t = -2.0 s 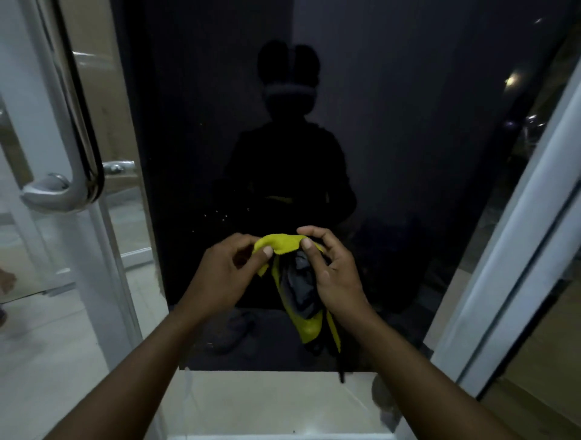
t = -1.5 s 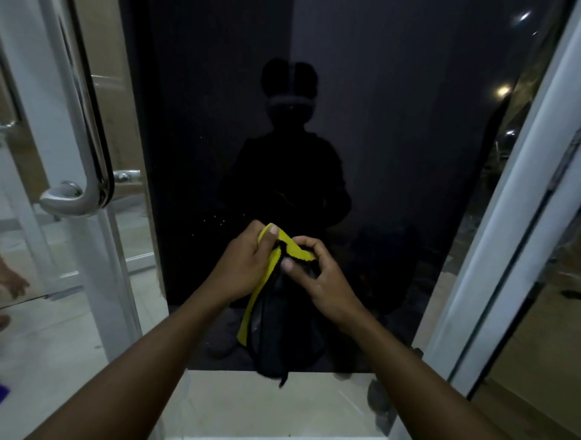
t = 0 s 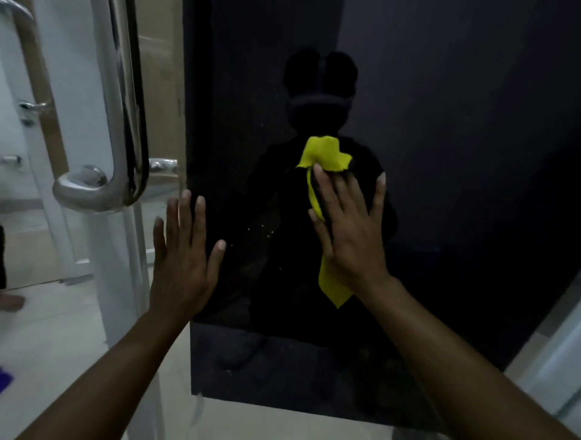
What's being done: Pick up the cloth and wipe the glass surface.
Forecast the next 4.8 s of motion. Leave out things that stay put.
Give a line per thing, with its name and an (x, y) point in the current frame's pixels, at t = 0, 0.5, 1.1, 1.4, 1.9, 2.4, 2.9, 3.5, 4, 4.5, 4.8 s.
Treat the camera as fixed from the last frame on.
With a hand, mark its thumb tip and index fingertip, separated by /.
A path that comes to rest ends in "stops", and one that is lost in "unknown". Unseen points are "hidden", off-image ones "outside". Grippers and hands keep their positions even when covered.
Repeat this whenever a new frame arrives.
yellow and gray microfiber cloth: (330, 218) (250, 302) (242, 249) (226, 327) (260, 389) (265, 389) (241, 386) (222, 351) (239, 339) (305, 353) (327, 357)
left hand: (218, 241)/(194, 199) (208, 242)/(192, 203) (183, 254)/(182, 215) (189, 275)/(185, 240) (226, 337)/(219, 301) (263, 388)/(260, 363) (202, 364)/(210, 357) (228, 345)/(212, 319) (278, 329)/(270, 303) (339, 346)/(345, 323) (355, 360)/(371, 332)
right hand: (316, 205)/(325, 163) (262, 314)/(242, 300) (254, 242)/(239, 221) (244, 330)/(227, 312) (274, 386)/(256, 361) (282, 362)/(270, 345) (276, 369)/(272, 359) (295, 372)/(296, 362) (369, 344)/(377, 316) (392, 355)/(402, 326) (407, 360)/(419, 330)

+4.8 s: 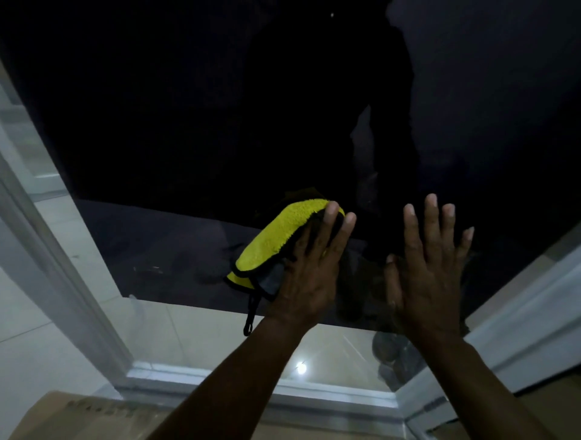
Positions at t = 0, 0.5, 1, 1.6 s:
yellow and gray microfiber cloth: (281, 248) (317, 246) (395, 253) (420, 253)
left hand: (323, 254)/(343, 208) (354, 253)/(386, 205) (440, 262)/(473, 225) (439, 259)/(517, 223)
right hand: (394, 252)/(418, 206) (439, 261)/(481, 221) (455, 280)/(523, 248) (469, 281)/(537, 234)

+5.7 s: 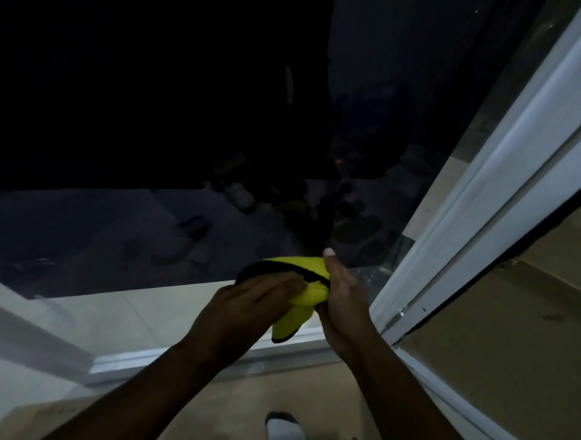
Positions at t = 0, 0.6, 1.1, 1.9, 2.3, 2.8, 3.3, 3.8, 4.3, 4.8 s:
yellow and gray microfiber cloth: (292, 289) (289, 299) (267, 283) (352, 263) (379, 154) (359, 228) (322, 269) (404, 164) (473, 5) (392, 213)
left hand: (279, 304)/(295, 277) (261, 288)/(269, 292) (286, 272)/(264, 267) (382, 285)/(383, 267) (369, 163)/(388, 141) (368, 249)/(387, 226) (335, 278)/(342, 280) (387, 181)/(427, 160) (453, 32)/outside (394, 231)/(422, 222)
right hand: (324, 250)/(306, 263) (328, 274)/(320, 272) (372, 257)/(381, 249) (398, 262)/(396, 249) (401, 258)/(402, 244) (394, 270)/(403, 247) (390, 272)/(401, 250) (399, 236)/(418, 208) (392, 224)/(441, 193) (407, 269)/(420, 245)

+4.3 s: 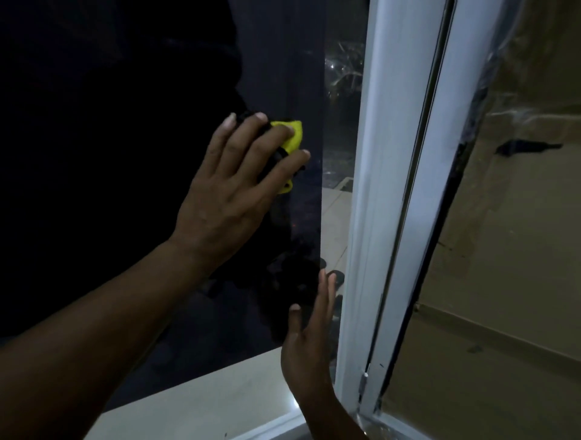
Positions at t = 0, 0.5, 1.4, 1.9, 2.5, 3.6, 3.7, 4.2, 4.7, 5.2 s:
yellow and gray microfiber cloth: (274, 151) (301, 286) (153, 363) (103, 403) outside outside outside (147, 389) (227, 362) (290, 342)
left hand: (269, 168)/(287, 142) (307, 303)/(328, 289) (162, 391)/(183, 386) outside/(117, 413) outside outside outside (71, 402)/outside (151, 373)/(98, 341) (181, 351)/(130, 314)
right hand: (296, 300)/(323, 267) (335, 334)/(341, 307) (238, 363)/(231, 347) (120, 407)/(117, 413) outside outside outside (147, 395)/(139, 387) (235, 364)/(218, 359) (293, 361)/(278, 339)

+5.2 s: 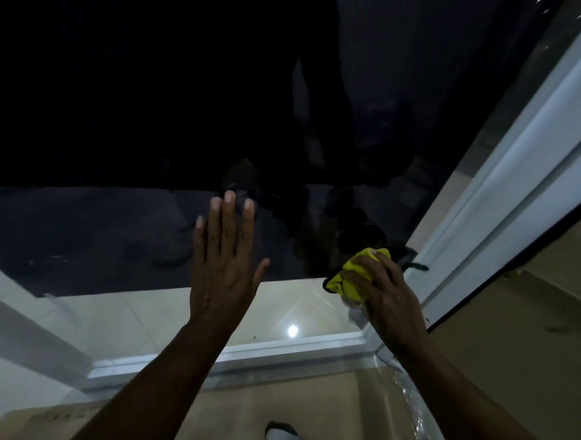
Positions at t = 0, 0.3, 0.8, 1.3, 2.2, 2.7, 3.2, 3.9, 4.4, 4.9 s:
yellow and gray microfiber cloth: (361, 274) (380, 284) (324, 179) hidden hidden hidden hidden hidden hidden hidden
left hand: (265, 252)/(238, 200) (249, 232)/(215, 160) (104, 112)/outside unknown
right hand: (359, 292)/(351, 268) (384, 297)/(377, 276) (325, 174)/(342, 135) unknown

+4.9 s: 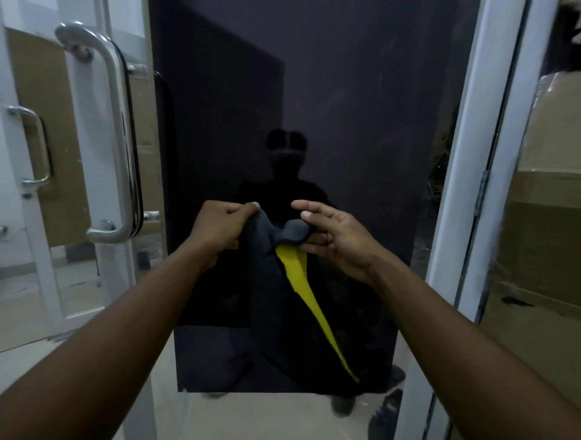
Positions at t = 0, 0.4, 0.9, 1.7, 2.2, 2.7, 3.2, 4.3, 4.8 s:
yellow and gray microfiber cloth: (290, 290) (266, 297) (269, 319) (286, 277) (295, 284) (293, 277) (267, 279) (280, 271) (283, 269)
left hand: (258, 200)/(263, 213) (269, 206)/(279, 213) (275, 224)/(285, 222) (260, 195)/(277, 209) (282, 210)/(292, 217) (269, 241)/(263, 240) (267, 220)/(269, 216) (259, 234)/(264, 241) (266, 280)/(267, 251)
right hand: (303, 217)/(292, 205) (283, 222)/(281, 229) (283, 232)/(313, 251) (297, 188)/(297, 184) (315, 214)/(292, 244) (302, 240)/(307, 223) (297, 243)/(286, 259) (307, 228)/(308, 246) (291, 267)/(291, 241)

